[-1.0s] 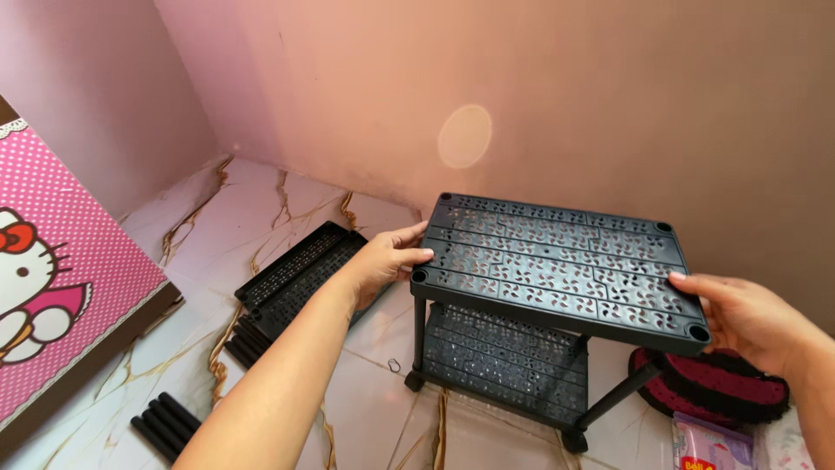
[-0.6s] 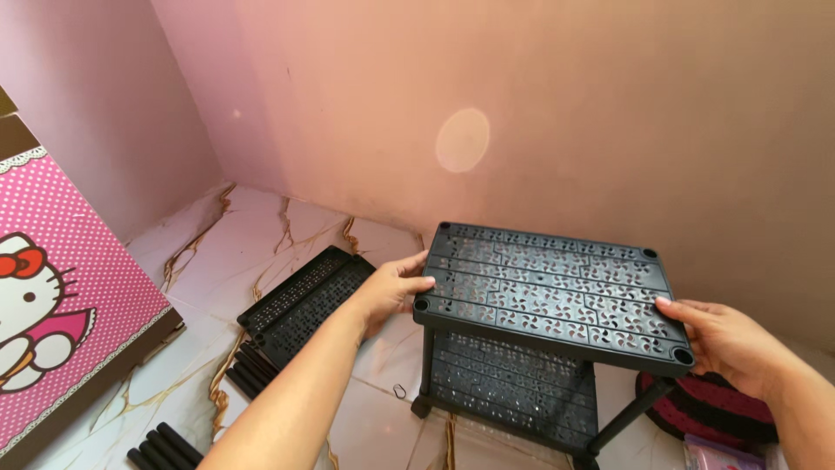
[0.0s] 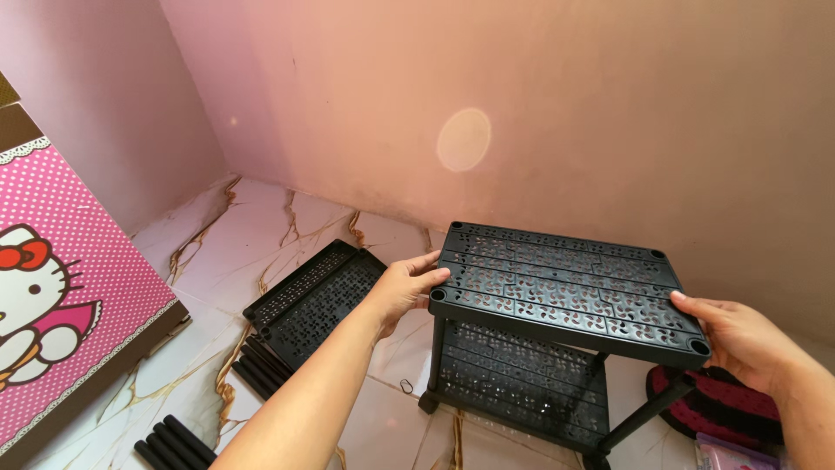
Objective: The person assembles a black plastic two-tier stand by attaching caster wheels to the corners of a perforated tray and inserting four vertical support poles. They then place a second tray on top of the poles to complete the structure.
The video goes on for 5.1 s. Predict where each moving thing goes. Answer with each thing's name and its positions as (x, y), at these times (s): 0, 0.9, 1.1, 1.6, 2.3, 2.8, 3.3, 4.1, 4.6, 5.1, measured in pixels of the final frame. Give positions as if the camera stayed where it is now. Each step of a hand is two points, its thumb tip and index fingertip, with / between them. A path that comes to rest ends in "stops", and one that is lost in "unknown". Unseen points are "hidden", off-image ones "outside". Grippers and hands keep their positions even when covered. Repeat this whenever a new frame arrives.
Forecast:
black perforated plastic tray: (564, 285) (562, 284) (560, 284) (560, 277) (558, 277) (559, 271) (556, 277) (554, 274) stops
left hand: (446, 271)/(448, 252) (438, 280)/(445, 264) (438, 280)/(446, 263) (438, 279)/(446, 263) (433, 278)/(445, 264) (431, 274)/(440, 262) (427, 273)/(437, 261) (437, 297)/(443, 290) stops
right hand: (680, 297)/(662, 315) (682, 303)/(666, 314) (679, 302)/(665, 321) (681, 303)/(662, 304) (675, 305)/(671, 301) (516, 304)/(521, 286) (489, 297)/(466, 302) (485, 293)/(462, 295) stops

